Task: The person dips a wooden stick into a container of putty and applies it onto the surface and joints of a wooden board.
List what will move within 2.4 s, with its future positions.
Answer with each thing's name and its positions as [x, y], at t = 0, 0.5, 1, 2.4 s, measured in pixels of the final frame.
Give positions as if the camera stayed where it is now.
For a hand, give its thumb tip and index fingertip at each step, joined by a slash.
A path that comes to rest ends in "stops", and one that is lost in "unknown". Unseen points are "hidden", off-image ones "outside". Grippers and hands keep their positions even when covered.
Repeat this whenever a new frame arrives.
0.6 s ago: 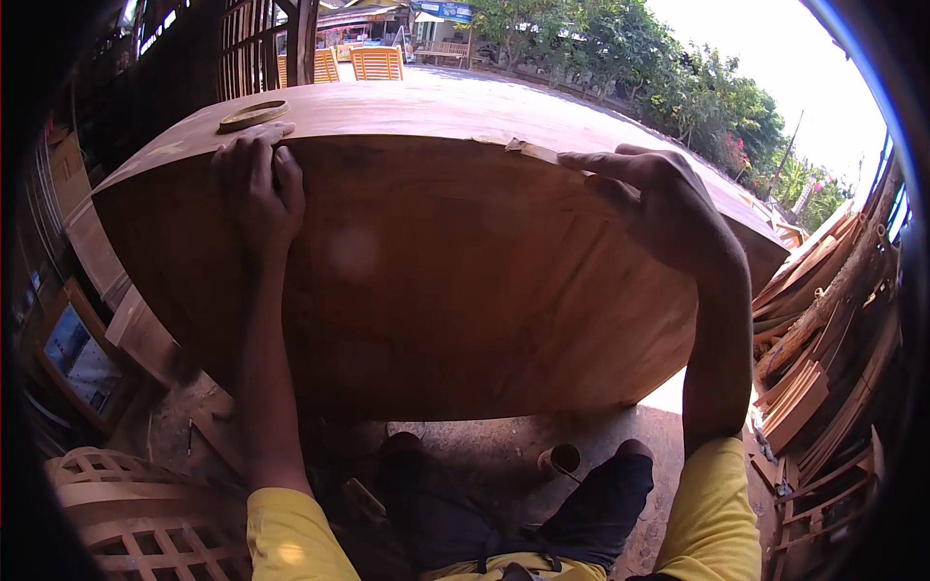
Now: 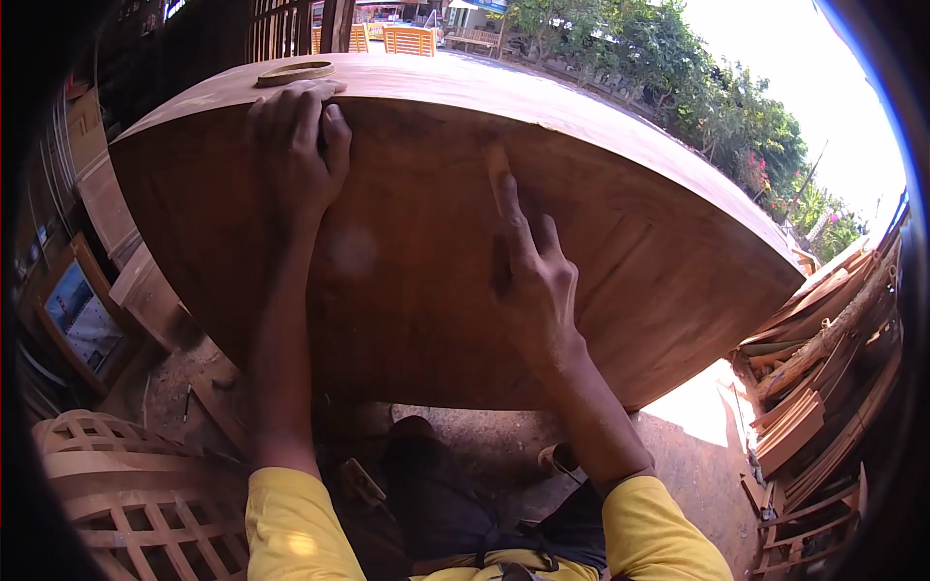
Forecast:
flat wooden putty stick: [498, 168] [457, 159] [446, 150] [500, 186]
right hand: [509, 248]/[510, 177] [475, 240]/[470, 170] [452, 234]/[450, 164] [498, 252]/[518, 189]

